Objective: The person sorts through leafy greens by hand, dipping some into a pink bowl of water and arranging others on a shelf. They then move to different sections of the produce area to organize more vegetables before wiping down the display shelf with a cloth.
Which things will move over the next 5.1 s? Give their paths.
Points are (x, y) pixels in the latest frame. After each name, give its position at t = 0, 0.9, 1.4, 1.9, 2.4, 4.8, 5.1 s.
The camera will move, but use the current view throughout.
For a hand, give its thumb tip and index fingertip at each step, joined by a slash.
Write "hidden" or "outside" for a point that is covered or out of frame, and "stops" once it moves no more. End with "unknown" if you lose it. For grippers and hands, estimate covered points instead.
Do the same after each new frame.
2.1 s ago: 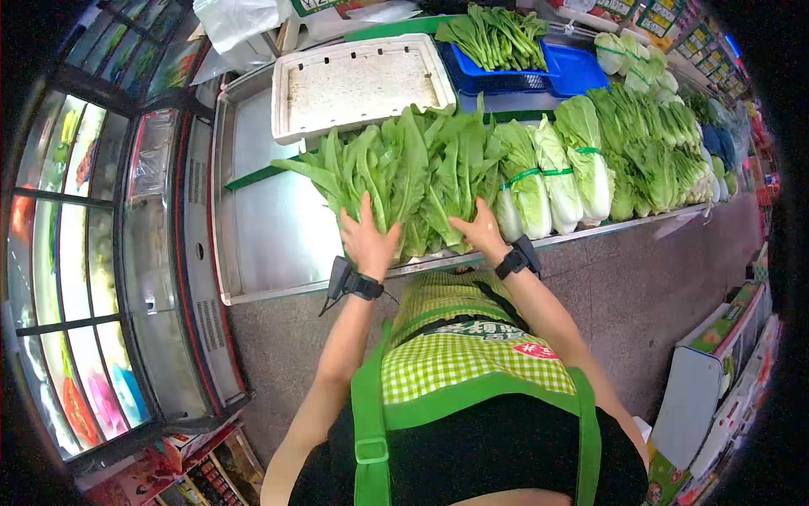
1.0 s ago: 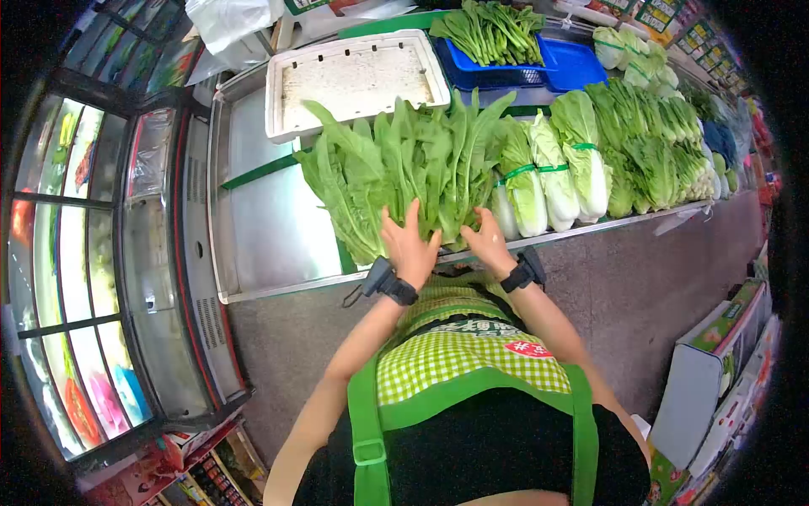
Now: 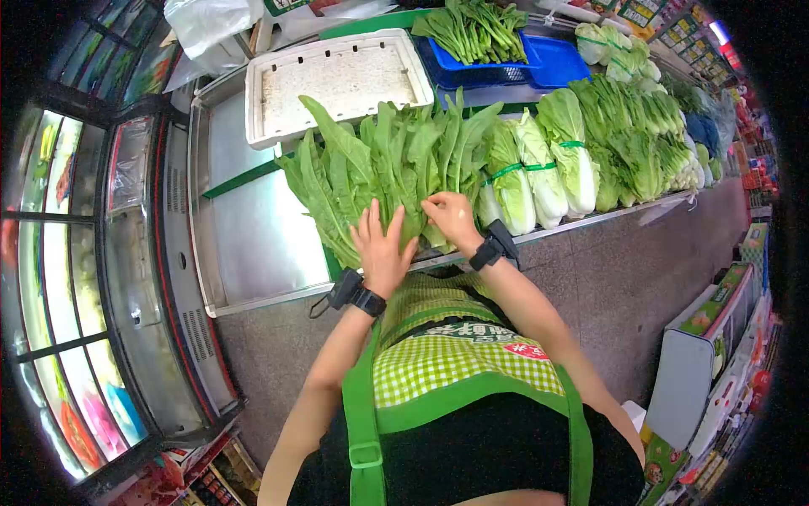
blue cloth: (702, 132) (702, 132) (702, 132) (702, 132) (702, 132) (743, 192) (754, 216)
left hand: (412, 241)/(401, 209) (398, 253)/(384, 227) (452, 292)/(447, 271) (578, 333)/(585, 316) (635, 297)/(641, 281) (653, 317)/(649, 313) (655, 311)/(651, 304)
right hand: (425, 203)/(427, 208) (519, 244)/(508, 234) outside/(638, 502) (668, 499)/(670, 488) (711, 447)/(712, 436) unknown

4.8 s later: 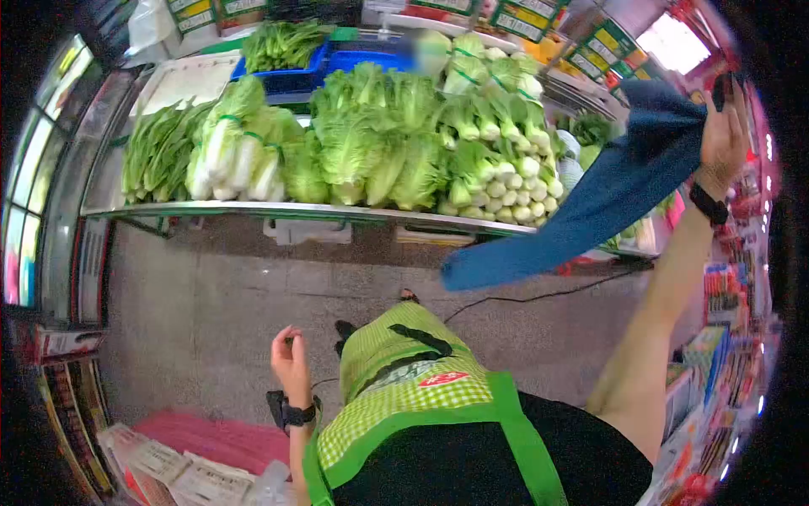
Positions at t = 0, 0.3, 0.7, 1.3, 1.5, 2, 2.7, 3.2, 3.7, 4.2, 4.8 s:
blue cloth: (613, 190) (569, 176) (198, 163) (62, 279) (55, 297) (45, 251) (99, 186) (123, 171) (96, 200) (76, 206) (106, 293)
left hand: (297, 337)/(292, 327) (295, 326)/(288, 312) (310, 278)/(280, 252) (87, 311)/(93, 316) (55, 326)/(63, 331) (45, 258)/(46, 260) (56, 253)/(60, 253) (59, 213)/(63, 212) (57, 199)/(61, 198) (72, 201)/(81, 208) (104, 285)/(118, 287)

